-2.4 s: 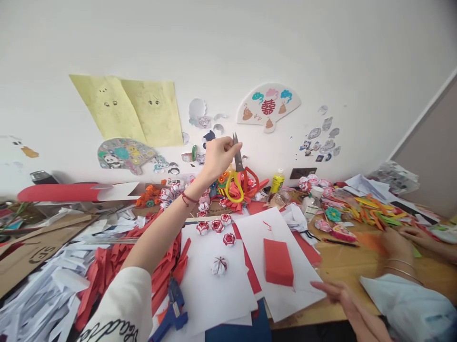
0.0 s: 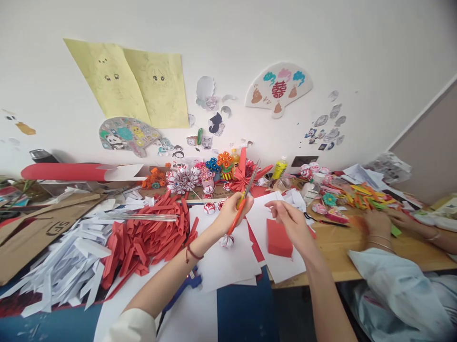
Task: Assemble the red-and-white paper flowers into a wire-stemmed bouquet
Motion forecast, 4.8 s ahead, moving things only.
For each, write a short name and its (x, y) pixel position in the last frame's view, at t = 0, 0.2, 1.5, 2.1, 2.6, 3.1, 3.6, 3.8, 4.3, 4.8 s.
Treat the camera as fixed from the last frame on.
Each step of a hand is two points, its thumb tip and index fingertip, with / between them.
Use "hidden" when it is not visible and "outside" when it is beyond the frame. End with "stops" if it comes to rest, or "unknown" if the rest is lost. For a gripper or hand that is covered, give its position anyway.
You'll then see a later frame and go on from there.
red-and-yellow scissors: (243, 199) (238, 203) (244, 213) (262, 225) (262, 226) (266, 225) (267, 227) (265, 228) (257, 225) (265, 249)
left hand: (257, 201)/(249, 206) (248, 207)/(238, 211) (252, 215)/(233, 221) (276, 225)/(258, 235) (277, 225)/(259, 238) (280, 223)/(264, 237) (266, 237)/(263, 238) (268, 236)/(264, 238) (266, 227)/(259, 236) (262, 246)/(265, 253)
right hand: (277, 204)/(267, 207) (277, 203)/(268, 207) (271, 210)/(266, 217) (284, 223)/(279, 230) (283, 223)/(278, 231) (289, 224)/(285, 231) (291, 226)/(287, 232) (291, 228)/(286, 234) (297, 229)/(289, 233) unknown

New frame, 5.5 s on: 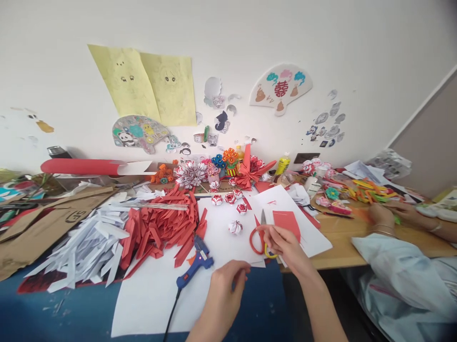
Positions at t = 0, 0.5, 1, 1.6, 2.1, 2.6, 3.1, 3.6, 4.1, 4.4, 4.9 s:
blue hot glue gun: (199, 260) (200, 259) (202, 260) (202, 270) (201, 274) (198, 253) (195, 233) (203, 232) stops
thin wire stem: (277, 251) (250, 234) (243, 233) (226, 244) (221, 277) (220, 277) (225, 261) (228, 248) (230, 243) stops
small folded red paper piece: hidden hidden (203, 234) (203, 234) (214, 246) stops
left hand: (238, 270)/(250, 270) (195, 271)/(188, 258) (200, 270)/(196, 256) (195, 285)/(194, 264) (193, 286)/(195, 267) unknown
right hand: (270, 227)/(260, 230) (248, 233)/(250, 235) (244, 243)/(239, 242) (224, 250)/(218, 246) (222, 252)/(214, 249) (223, 249)/(215, 240) (230, 229)/(242, 220) (226, 231)/(232, 218) stops

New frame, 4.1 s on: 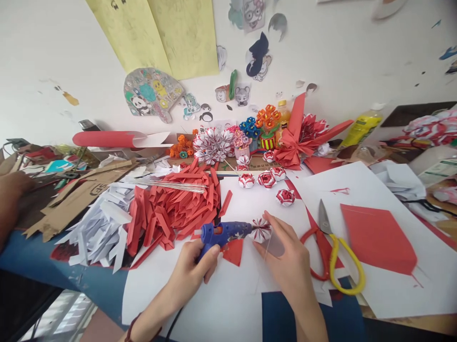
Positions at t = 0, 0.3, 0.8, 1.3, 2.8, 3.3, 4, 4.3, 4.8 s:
blue hot glue gun: (221, 234) (221, 235) (220, 234) (222, 235) (221, 236) (220, 239) (221, 245) (222, 243) (224, 242)
left hand: (219, 244)/(210, 271) (221, 244)/(217, 267) (221, 243)/(218, 263) (223, 243)/(213, 268) (221, 244)/(213, 273) (220, 250)/(211, 278) (220, 256)/(213, 273) (222, 254)/(214, 273) (223, 252)/(214, 276)

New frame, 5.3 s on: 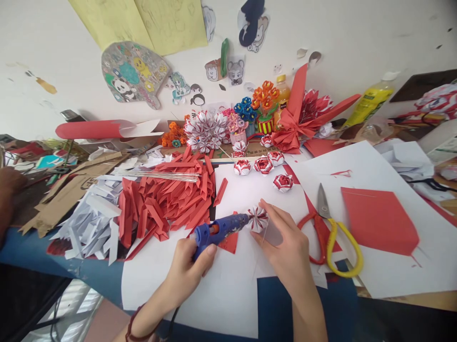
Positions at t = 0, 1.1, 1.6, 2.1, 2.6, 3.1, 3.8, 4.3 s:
blue hot glue gun: (216, 232) (217, 231) (216, 230) (191, 266) (218, 269) (223, 270) (223, 243) (217, 252)
thin wire stem: (263, 242) (263, 242) (264, 241) (264, 240) (265, 240) hidden hidden (260, 277)
left hand: (215, 244)/(205, 267) (217, 242)/(208, 263) (216, 240)/(206, 263) (190, 273)/(193, 256) (209, 286)/(209, 251) (213, 285)/(213, 252) (217, 257)/(212, 226) (250, 291)/(266, 274)
right hand: (257, 228)/(262, 202) (258, 228)/(263, 202) (258, 228)/(262, 201) (257, 228)/(262, 203) (261, 230)/(264, 204) (261, 228)/(271, 202) (261, 230)/(275, 202) (259, 235)/(274, 205)

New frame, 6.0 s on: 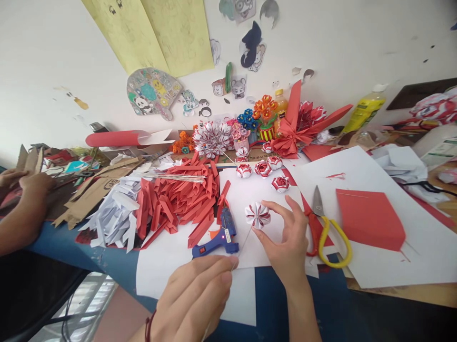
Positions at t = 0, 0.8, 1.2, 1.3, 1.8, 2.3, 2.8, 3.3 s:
red-and-white folded paper flower: (257, 215) (256, 215) (259, 218) (258, 217) (257, 214) (267, 217) stops
thin wire stem: (239, 255) (262, 173) (265, 170) (266, 169) (270, 166) (276, 174) (279, 179) (270, 174)
left hand: (220, 280)/(239, 261) (256, 186)/(255, 195) (255, 184)/(256, 194) (255, 184)/(255, 194) (260, 177)/(258, 188) (259, 186)/(258, 196) (256, 192)/(257, 201) (253, 187)/(252, 197)
right hand: (257, 227)/(285, 199) (255, 226)/(267, 192) (250, 224)/(275, 197) (249, 222)/(273, 196) (250, 218)/(269, 189) (251, 213)/(265, 185) (253, 213)/(257, 191) (251, 215)/(264, 183)

